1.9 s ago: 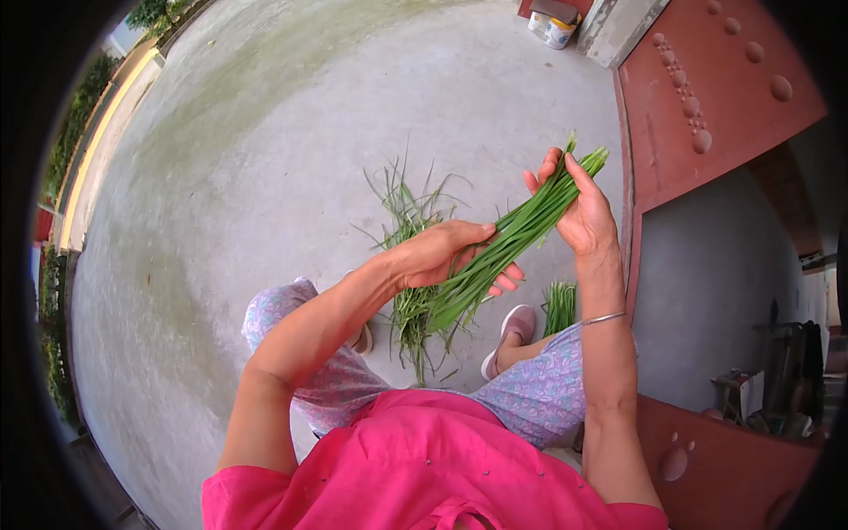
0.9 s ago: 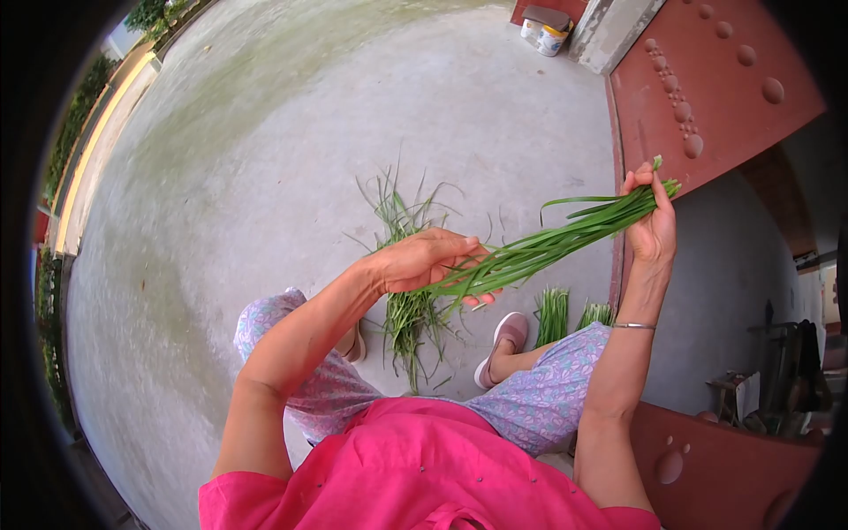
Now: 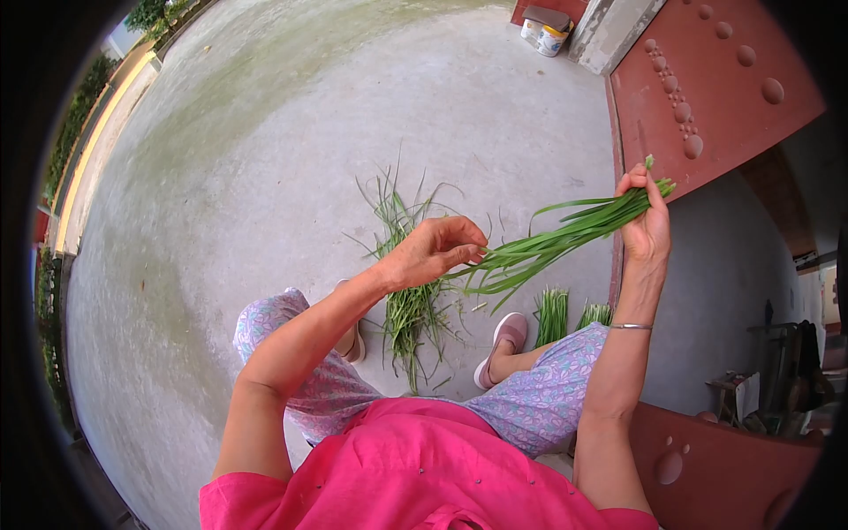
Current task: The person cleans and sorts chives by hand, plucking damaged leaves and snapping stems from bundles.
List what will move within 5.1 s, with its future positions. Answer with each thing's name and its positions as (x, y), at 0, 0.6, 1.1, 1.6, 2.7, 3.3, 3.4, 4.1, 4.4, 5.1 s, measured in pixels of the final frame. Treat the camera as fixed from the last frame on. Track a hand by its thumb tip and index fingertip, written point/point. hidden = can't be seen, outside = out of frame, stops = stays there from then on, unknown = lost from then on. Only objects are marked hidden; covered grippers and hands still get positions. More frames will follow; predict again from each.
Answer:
bunch of green chives: (570, 236) (573, 234) (575, 235) (573, 233) (583, 229) (477, 263) (467, 272) (458, 219) (454, 207) (486, 221)
left hand: (478, 250)/(483, 247) (477, 256)/(480, 258) (474, 247)/(473, 250) (447, 213)/(448, 221) (464, 245)/(457, 248) (487, 233)/(498, 227) (495, 254)/(502, 251) (475, 234)/(471, 255) (453, 221)/(443, 217) (470, 215)/(480, 222)
right hand: (649, 173)/(642, 167) (648, 170)/(640, 165) (646, 170)/(638, 164) (640, 168)/(634, 165) (655, 174)/(655, 169) (521, 169)/(506, 183) (494, 180)/(479, 196) (451, 197)/(450, 175) (450, 180)/(452, 164) (530, 149)/(507, 148)

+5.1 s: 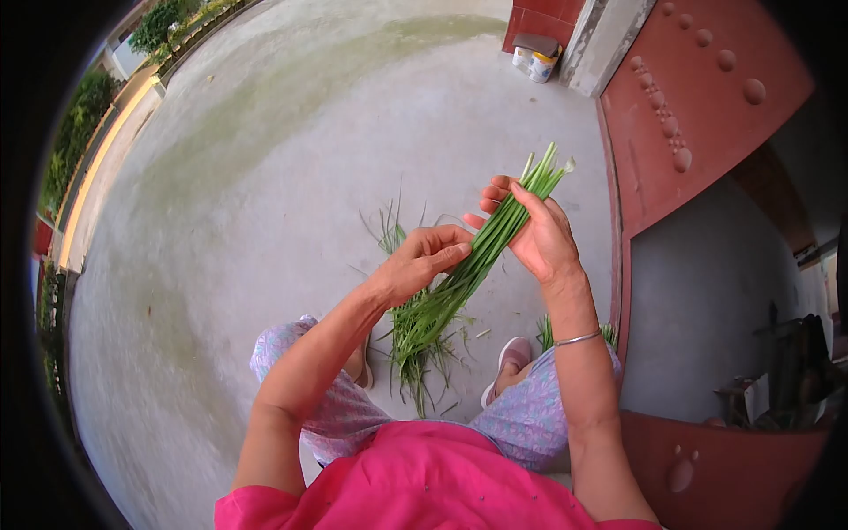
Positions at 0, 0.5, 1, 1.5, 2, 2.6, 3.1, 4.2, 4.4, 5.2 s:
bunch of green chives: (482, 252) (492, 263) (522, 259) (547, 263) (566, 264) (588, 263) (588, 264) (544, 258) (544, 258) (505, 254)
left hand: (468, 247)/(477, 253) (472, 279)/(476, 272) (471, 279)/(479, 281) (471, 287)/(477, 288) (472, 282)/(479, 291) (474, 290)/(482, 299) (477, 307)/(488, 305) (501, 283)/(506, 292) (495, 281)/(501, 293) (495, 279)/(484, 273)
right hand: (519, 183)/(498, 184) (541, 185)/(521, 182) (581, 184)/(565, 178) (615, 184)/(603, 175) (634, 185)/(624, 176) (657, 187)/(647, 178) (656, 185)/(645, 176) (589, 166)/(574, 163) (590, 169)/(575, 167) (550, 176)/(533, 181)

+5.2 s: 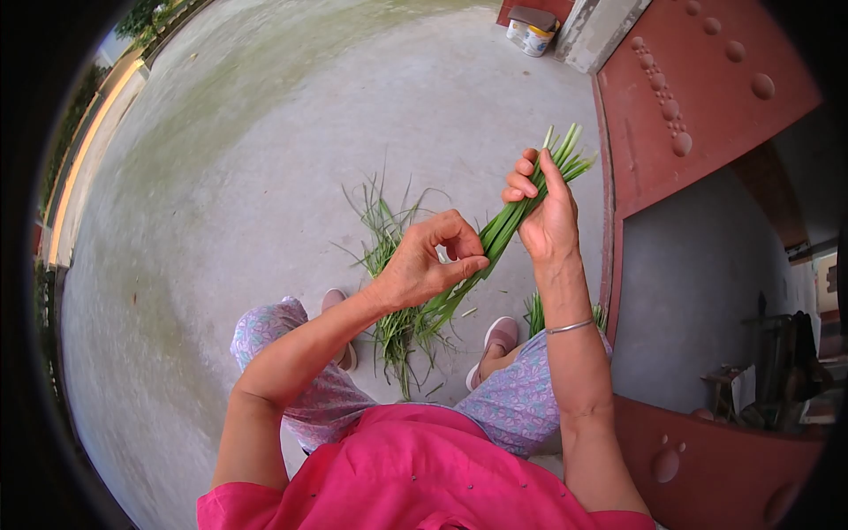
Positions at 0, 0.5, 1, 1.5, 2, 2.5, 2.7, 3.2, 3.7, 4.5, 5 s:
bunch of green chives: (496, 236) (490, 236) (469, 236) (459, 232) (453, 234) (452, 234) (452, 234) (452, 236) (450, 242) (451, 239) (447, 235)
left hand: (484, 263)/(472, 256) (473, 250)/(467, 240) (475, 231)/(484, 247) (466, 223)/(478, 239) (471, 233)/(476, 241) (463, 219)/(478, 234) (462, 220)/(477, 235) (463, 222)/(474, 235) (467, 228)/(477, 232) (460, 218)/(480, 228) (464, 220)/(476, 236)
right hand: (548, 151)/(528, 156) (532, 156)/(509, 162) (504, 162)/(474, 171) (490, 182)/(462, 165) (503, 170)/(467, 161) (506, 171)/(467, 160) (505, 174)/(468, 161) (502, 182)/(468, 164) (497, 185)/(468, 169) (500, 192)/(464, 172) (497, 188)/(463, 174)

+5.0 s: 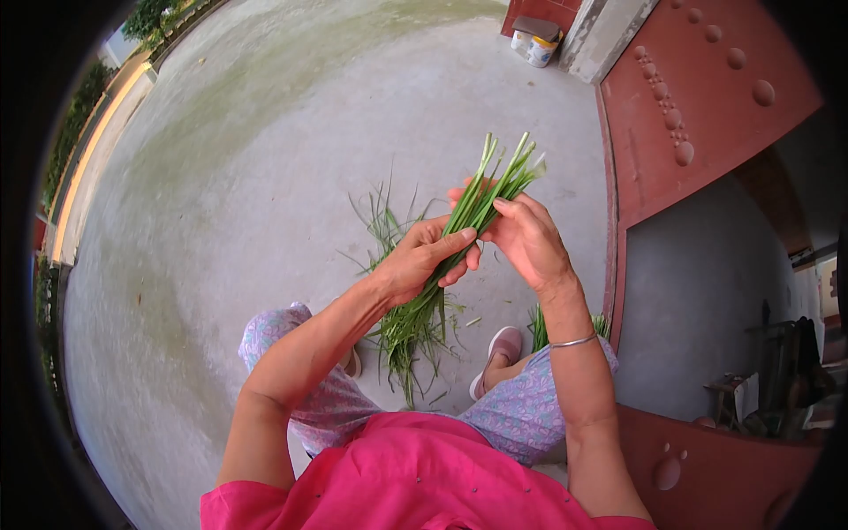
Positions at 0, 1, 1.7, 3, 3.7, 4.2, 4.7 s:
bunch of green chives: (456, 242) (441, 240) (443, 243) (454, 243) (456, 256) (457, 261) (452, 252)
left hand: (472, 228)/(483, 243) (456, 235)/(469, 245) (457, 242)/(469, 253) (462, 240)/(477, 256) (461, 234)/(479, 268) (475, 248)/(488, 268) (468, 243)/(479, 264)
right hand: (504, 197)/(471, 183) (542, 165)/(539, 154) (514, 183)/(510, 183) (505, 181)/(477, 185) (489, 189)/(453, 204) (481, 198)/(455, 211) (509, 180)/(465, 190)

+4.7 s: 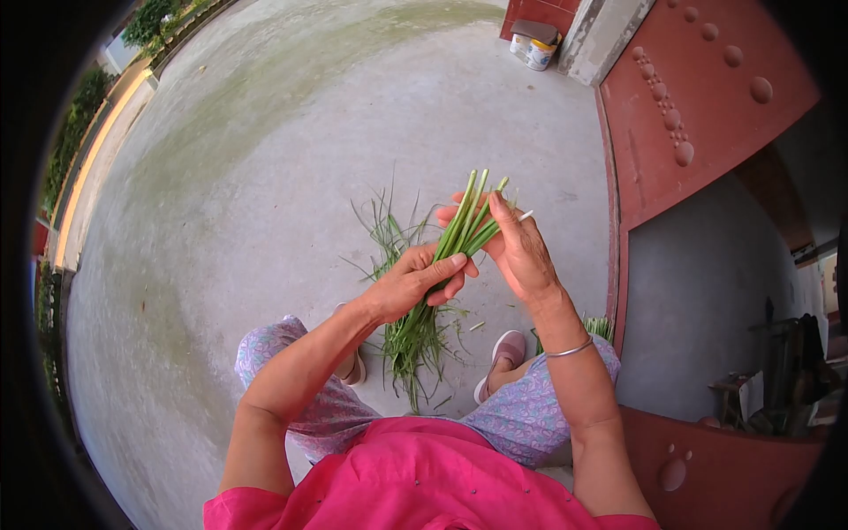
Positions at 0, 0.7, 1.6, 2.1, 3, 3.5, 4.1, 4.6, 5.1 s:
bunch of green chives: (445, 265) (439, 254) (445, 261) (445, 258) (432, 250) stops
left hand: (462, 256)/(473, 276) (454, 243)/(466, 262) (463, 252)/(472, 274) (461, 253)/(466, 276) (446, 248)/(450, 274) (444, 248)/(452, 273) (452, 251)/(462, 279) (448, 245)/(457, 270) (452, 243)/(453, 272)
right hand: (501, 191)/(458, 202) (491, 206)/(488, 216) (494, 206)/(490, 209) (521, 195)/(526, 196) (525, 212)/(538, 222) (500, 220)/(493, 212) (504, 200)/(495, 195) (511, 202)/(507, 191) (518, 201)/(520, 190)

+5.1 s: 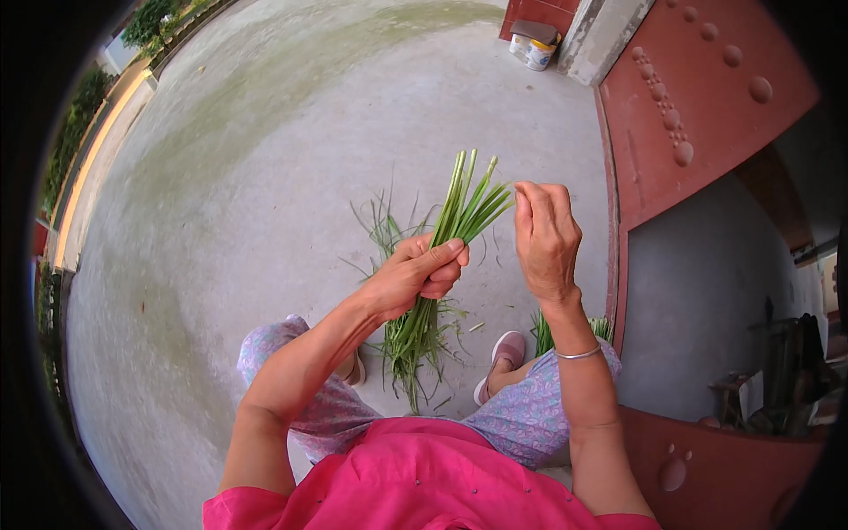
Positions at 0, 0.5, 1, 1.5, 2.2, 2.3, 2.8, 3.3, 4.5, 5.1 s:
bunch of green chives: (441, 248) (440, 243) (452, 256) (452, 256) (514, 234) (541, 223) (580, 220) (623, 232) (590, 372) (588, 366)
left hand: (459, 238)/(459, 267) (453, 235)/(458, 262) (468, 249)/(475, 276) (467, 249)/(475, 276) (475, 270)/(481, 291) (470, 268)/(476, 290) (449, 246)/(450, 271) (408, 220)/(414, 239) unknown
right hand: (522, 197)/(525, 186) (513, 232)/(516, 217) (494, 214)/(489, 214) (486, 219)/(473, 210) (592, 167)/(581, 172) (624, 171)/(617, 174) (673, 198)/(668, 190) (715, 224)/(709, 219) (603, 351)/(608, 354) (595, 353)/(606, 351)

